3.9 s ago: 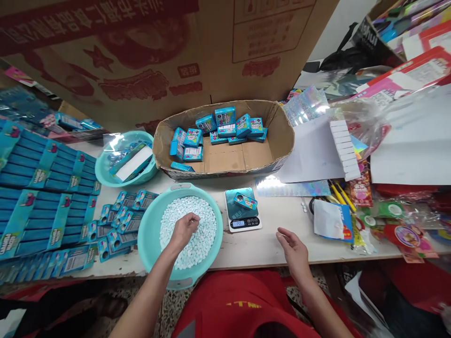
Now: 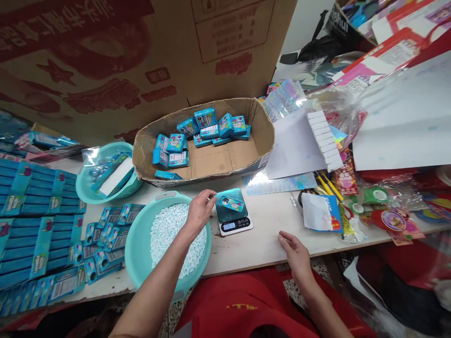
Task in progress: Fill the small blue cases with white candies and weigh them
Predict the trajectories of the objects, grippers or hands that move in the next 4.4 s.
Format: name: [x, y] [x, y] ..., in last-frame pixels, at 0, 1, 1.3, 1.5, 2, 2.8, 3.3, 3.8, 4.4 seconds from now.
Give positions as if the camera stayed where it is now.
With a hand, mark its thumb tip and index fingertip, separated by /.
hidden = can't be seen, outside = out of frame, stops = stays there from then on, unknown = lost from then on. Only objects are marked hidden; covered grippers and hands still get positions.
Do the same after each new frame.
small blue candy case: [232, 203] [232, 203] [232, 203] [232, 203] [232, 203] [137, 203] stops
small blue candy case: [168, 176] [168, 176] [168, 176] [168, 176] [168, 176] [168, 176] [172, 164] [224, 210] [199, 239]
left hand: [215, 198]/[217, 197] [189, 212]/[189, 209] [193, 231]/[193, 232] [188, 230]/[189, 232] [200, 216]/[201, 209] [135, 200]/[130, 198] [161, 244]/[159, 236] [190, 241]/[176, 240] [164, 236]/[169, 238]
right hand: [279, 235]/[279, 232] [271, 233]/[272, 230] [270, 233]/[271, 230] [269, 233]/[271, 231] [273, 234]/[273, 232] [203, 166]/[205, 160] [174, 173]/[172, 167] [217, 215]/[221, 205] [189, 249]/[196, 234]

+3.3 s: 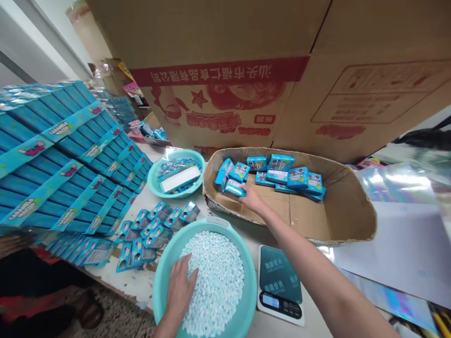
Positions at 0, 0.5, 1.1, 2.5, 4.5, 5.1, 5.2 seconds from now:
small blue candy case: [235, 190] [291, 280] [252, 301] [227, 282] [242, 293] [218, 290] [222, 284]
left hand: [193, 268]/[192, 255] [222, 285]/[205, 271] [212, 269]/[210, 271] [208, 252]/[206, 250] [229, 298]/[225, 292] [198, 260]/[199, 263] [198, 256]/[200, 263]
right hand: [237, 201]/[236, 193] [290, 289]/[287, 272] [246, 315]/[252, 294] [219, 299]/[224, 280] [236, 307]/[242, 286] [215, 300]/[217, 284] [215, 299]/[217, 283]

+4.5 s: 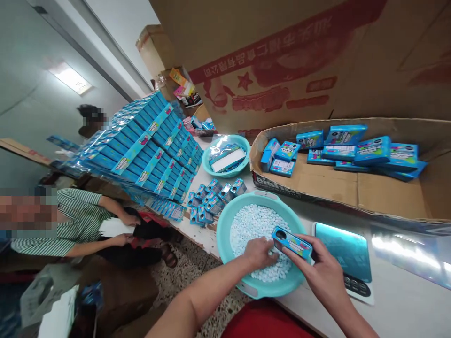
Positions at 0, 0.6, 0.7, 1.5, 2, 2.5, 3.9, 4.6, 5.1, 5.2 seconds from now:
small blue candy case: [292, 245] [269, 243] [272, 239] [276, 238] [277, 246] [274, 242] [348, 243] stops
small blue candy case: [283, 167] [283, 167] [283, 167] [283, 167] [283, 167] [283, 167] [318, 159] [291, 277] [295, 259] [290, 248]
left hand: [279, 255]/[274, 250] [252, 212]/[253, 216] [252, 209]/[253, 216] [257, 205]/[259, 213] [260, 205]/[262, 215] [264, 206]/[265, 223] [326, 164]/[310, 154] [289, 223]/[284, 217] [264, 240]/[261, 242] [260, 228]/[258, 235]
right hand: [288, 248]/[294, 238] [267, 246]/[268, 235] [267, 245]/[268, 235] [271, 247]/[274, 234] [271, 247]/[275, 234] [268, 247]/[271, 234] outside [290, 283]/[287, 262] [290, 254]/[295, 248] [283, 247]/[290, 241]

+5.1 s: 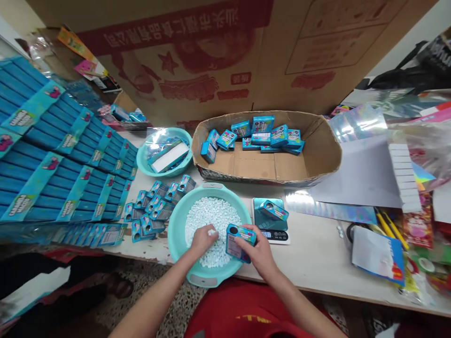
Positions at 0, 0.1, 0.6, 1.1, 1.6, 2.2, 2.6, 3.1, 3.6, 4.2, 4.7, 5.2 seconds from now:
small blue candy case: [240, 241] [235, 233] [214, 235] [218, 235] [220, 236] [225, 234] [232, 228] [228, 227] [219, 237] [222, 230] [222, 231] [241, 248]
left hand: [217, 231]/[215, 234] [211, 222]/[210, 229] [196, 209]/[198, 216] [199, 206]/[201, 217] [204, 206]/[207, 215] [207, 208]/[210, 216] [228, 246]/[222, 236] [211, 225]/[208, 228] [201, 208]/[202, 208] [208, 205]/[208, 213] [210, 204]/[209, 212] [206, 209]/[205, 215]
right hand: [236, 238]/[240, 230] [230, 235]/[236, 226] [212, 242]/[213, 229] [213, 240]/[214, 228] [216, 240]/[217, 227] [221, 240]/[223, 228] [228, 232]/[232, 221] [223, 232]/[227, 221] [213, 242]/[216, 229] [217, 238]/[220, 224] [218, 238]/[219, 225] [236, 258]/[241, 240]

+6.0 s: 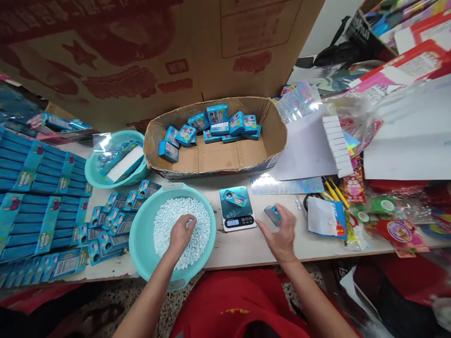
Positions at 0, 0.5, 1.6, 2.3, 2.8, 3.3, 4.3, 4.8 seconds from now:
small blue candy case: [235, 198] [198, 217] [229, 206] [238, 203] [238, 203] [238, 203] [234, 200] [214, 215]
left hand: [196, 220]/[197, 222] [166, 205]/[184, 201] [187, 207]/[190, 209] [188, 217]/[189, 213] [193, 218]/[193, 213] [192, 218]/[194, 216] [199, 207]/[201, 209] [194, 201]/[199, 202]
right hand: [257, 218]/[273, 204] [199, 221]/[200, 211] [229, 211]/[234, 200] [263, 227]/[266, 216] [262, 243]/[263, 236] [258, 242]/[261, 235] [232, 203]/[238, 197] [216, 218]/[215, 209]

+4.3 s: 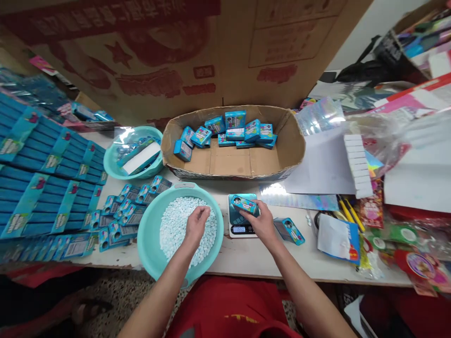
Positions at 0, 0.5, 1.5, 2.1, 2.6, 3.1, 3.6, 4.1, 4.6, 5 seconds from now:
small blue candy case: [290, 231] [290, 231] [286, 229] [252, 211] stops
small blue candy case: [245, 206] [225, 218] [123, 239] [129, 239] stops
left hand: [210, 208]/[211, 209] [205, 201]/[211, 202] [128, 242]/[110, 242] [180, 230]/[181, 224] [193, 225]/[191, 233] [194, 205]/[195, 214] [237, 177]/[238, 190] [245, 179]/[241, 192] [244, 178]/[243, 191] [222, 178]/[224, 187]
right hand: [243, 208]/[249, 203] [227, 221]/[227, 212] [277, 231]/[297, 222] [245, 214]/[251, 203] [284, 229]/[288, 223] [275, 230]/[277, 226] [287, 236]/[288, 233] stops

